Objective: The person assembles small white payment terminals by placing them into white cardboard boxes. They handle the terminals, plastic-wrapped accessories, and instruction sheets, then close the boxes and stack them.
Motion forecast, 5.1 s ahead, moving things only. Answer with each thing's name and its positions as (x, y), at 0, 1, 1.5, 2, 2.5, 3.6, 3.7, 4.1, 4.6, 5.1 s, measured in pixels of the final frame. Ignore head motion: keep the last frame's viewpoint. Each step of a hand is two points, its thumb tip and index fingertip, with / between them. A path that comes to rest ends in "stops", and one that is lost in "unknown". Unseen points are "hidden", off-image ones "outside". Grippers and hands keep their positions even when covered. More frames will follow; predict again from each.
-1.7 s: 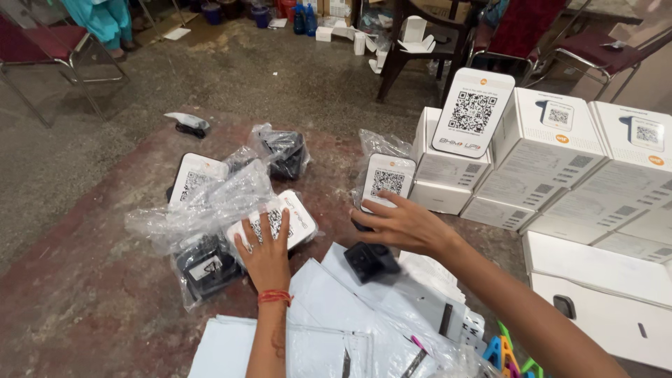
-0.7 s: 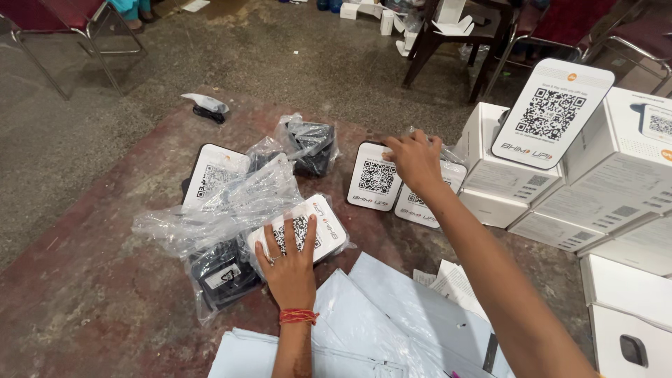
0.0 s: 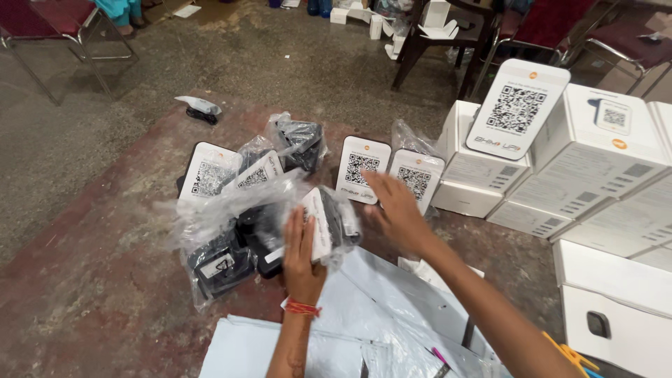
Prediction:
plastic-wrapped QR payment terminal: (323, 224) (403, 240) (405, 236) (409, 237) (405, 237) (410, 235) (410, 235) (410, 236) (405, 227) (407, 227)
left hand: (319, 248)/(308, 219) (369, 245)/(363, 249) (377, 260)/(363, 235) (387, 236)/(374, 208) (398, 192)/(387, 195) (385, 241)/(362, 229) (389, 256)/(366, 245) (398, 278)/(369, 246) (390, 270)/(363, 231) (384, 250)/(368, 230)
right hand: (368, 211)/(366, 173) (420, 234)/(421, 209) (413, 259)/(444, 205) (438, 218)/(446, 206) (432, 206)/(427, 206) (419, 241)/(423, 225) (420, 241)/(424, 223) (421, 241)/(427, 219) (417, 232)/(426, 215) (417, 284)/(425, 255)

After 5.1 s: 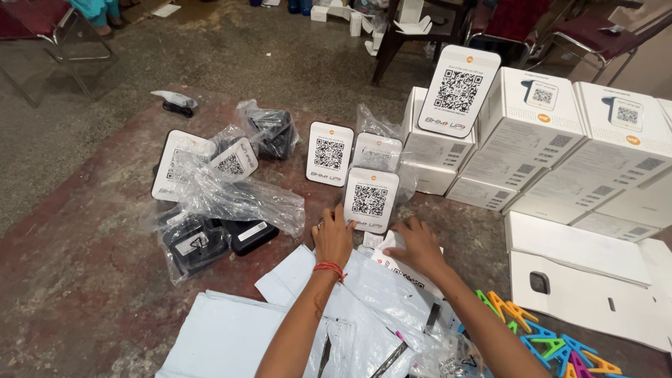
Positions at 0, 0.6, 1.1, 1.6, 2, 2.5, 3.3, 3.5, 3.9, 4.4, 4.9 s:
black-backed QR payment terminal: (250, 233) (250, 233) (250, 233) (250, 233) (250, 233) (259, 232) (475, 278) (501, 285) (502, 320) (511, 298) (501, 291)
clear plastic bag: (244, 201) (244, 201) (252, 214) (316, 205) (341, 235) (345, 258) (358, 263) (358, 263) (369, 261) (374, 269) (365, 282)
left hand: (355, 224)/(340, 206) (335, 215)/(324, 189) (269, 247)/(253, 191) (304, 215)/(306, 205) (302, 218)/(274, 198) (244, 213)/(238, 191) (434, 253)/(404, 233) (463, 309)/(425, 257) (414, 280)/(408, 278) (434, 284)/(427, 270) (447, 280)/(441, 276)
right hand: (386, 255)/(393, 229) (391, 254)/(392, 218) (327, 297)/(318, 259) (352, 270)/(367, 216) (374, 266)/(371, 259) (383, 277)/(385, 288) (444, 320)/(459, 263) (498, 292)/(496, 272) (517, 295)/(507, 281) (529, 283)/(540, 265) (502, 290)/(536, 277)

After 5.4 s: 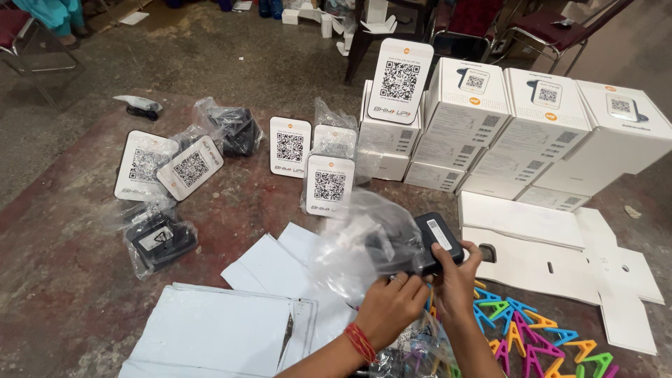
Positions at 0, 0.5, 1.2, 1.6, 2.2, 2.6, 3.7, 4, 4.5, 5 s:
black-backed QR payment terminal: (418, 246) (408, 240) (406, 239) (407, 233) (421, 225) (415, 231) (381, 277) (361, 266) (327, 251) (327, 252)
clear plastic bag: (362, 247) (428, 185) (396, 185) (404, 173) (421, 178) (410, 187) (385, 259) (363, 252) (329, 236) (326, 244)
left hand: (415, 298)/(417, 290) (411, 282)/(396, 247) (380, 258)/(382, 254) (384, 247)/(367, 229) (387, 235)/(389, 230) (401, 237)/(391, 217) (390, 227)/(389, 225) (369, 213)/(366, 209) (317, 212)/(312, 206) (323, 249)/(321, 225)
right hand: (437, 246)/(460, 241) (440, 252)/(431, 248) (429, 264)/(420, 263) (432, 267)/(432, 260) (442, 260)/(420, 258) (441, 264)/(422, 259) (394, 266)/(403, 246) (379, 238)/(378, 232) (362, 204)/(357, 191) (344, 254)/(345, 225)

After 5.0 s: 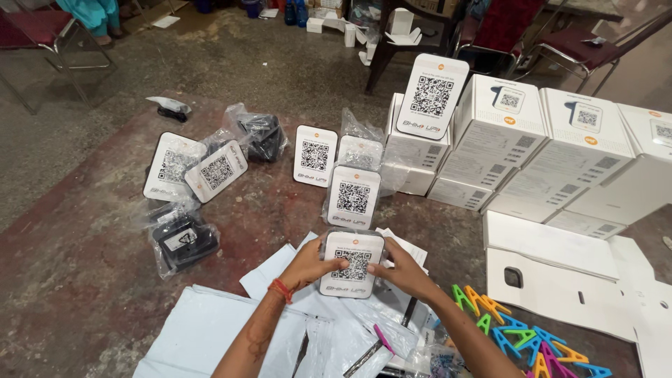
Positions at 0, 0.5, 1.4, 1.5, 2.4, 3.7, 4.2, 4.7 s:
black-backed QR payment terminal: (351, 265) (295, 208) (302, 184) stops
clear plastic bag: (351, 256) (294, 201) (301, 178) stops
plastic-wrapped QR payment terminal: (183, 239) (183, 239) (183, 239) (183, 239) (184, 234) (377, 257) (393, 278) (396, 277)
left hand: (345, 261)/(343, 236) (287, 205)/(286, 192) (296, 184)/(287, 169) (296, 189)/(274, 165) (205, 236)/(183, 213) (363, 265)/(358, 228) (388, 239)/(389, 217) (395, 237)/(385, 227)
right hand: (366, 267)/(368, 238) (314, 212)/(322, 198) (305, 239)/(317, 201) (306, 240)/(317, 203) (350, 265)/(350, 235) (401, 243)/(397, 227) (408, 244)/(403, 232) (436, 224)/(435, 221)

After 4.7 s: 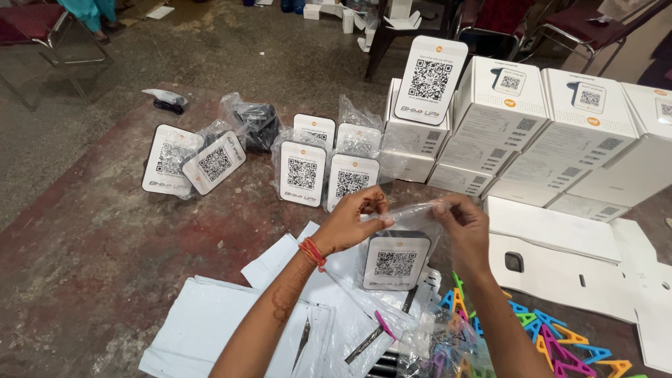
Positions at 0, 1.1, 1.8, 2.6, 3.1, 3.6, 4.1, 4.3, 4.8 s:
plastic-wrapped QR payment terminal: (396, 261) (396, 262) (397, 268) (396, 270) (292, 214) (273, 202) (280, 203) (285, 204) (289, 204)
left hand: (395, 222)/(384, 212) (390, 253)/(395, 225) (379, 204)/(370, 198) (385, 269)/(380, 248) (282, 216)/(276, 190) (266, 204)/(260, 190) (273, 207)/(266, 192) (277, 208)/(268, 192) (280, 209)/(270, 193)
right hand: (436, 207)/(435, 205) (452, 208)/(450, 225) (430, 210)/(432, 212) (419, 279)/(418, 259) (315, 221)/(321, 212) (305, 237)/(309, 215) (297, 274)/(299, 242) (281, 286)/(283, 239) (292, 297)/(291, 248)

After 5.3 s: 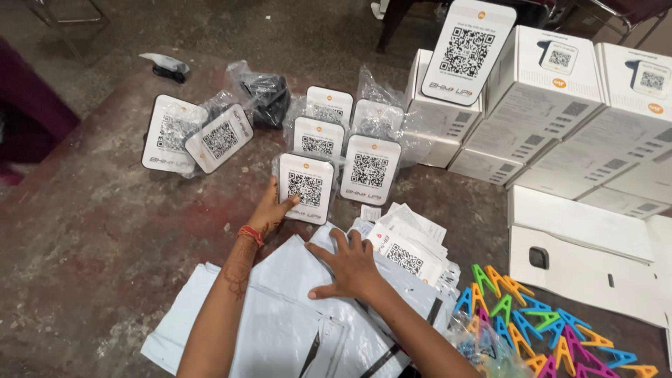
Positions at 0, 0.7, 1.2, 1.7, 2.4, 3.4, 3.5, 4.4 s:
plastic-wrapped QR payment terminal: (219, 139) (227, 129) (238, 135) (217, 189) (384, 225) (403, 235) (406, 240) (447, 217)
left hand: (298, 198)/(289, 174) (228, 153)/(203, 122) (228, 155)/(222, 141) (192, 186)/(168, 179) (349, 197)/(352, 192) (374, 210)/(379, 203) (379, 212)/(383, 202) (387, 239)/(382, 221)
right hand: (313, 301)/(308, 245) (312, 300)/(308, 246) (311, 301)/(309, 248) (312, 296)/(312, 247) (412, 245)/(415, 211) (431, 251)/(450, 215) (420, 267)/(446, 208) (448, 227)/(457, 206)

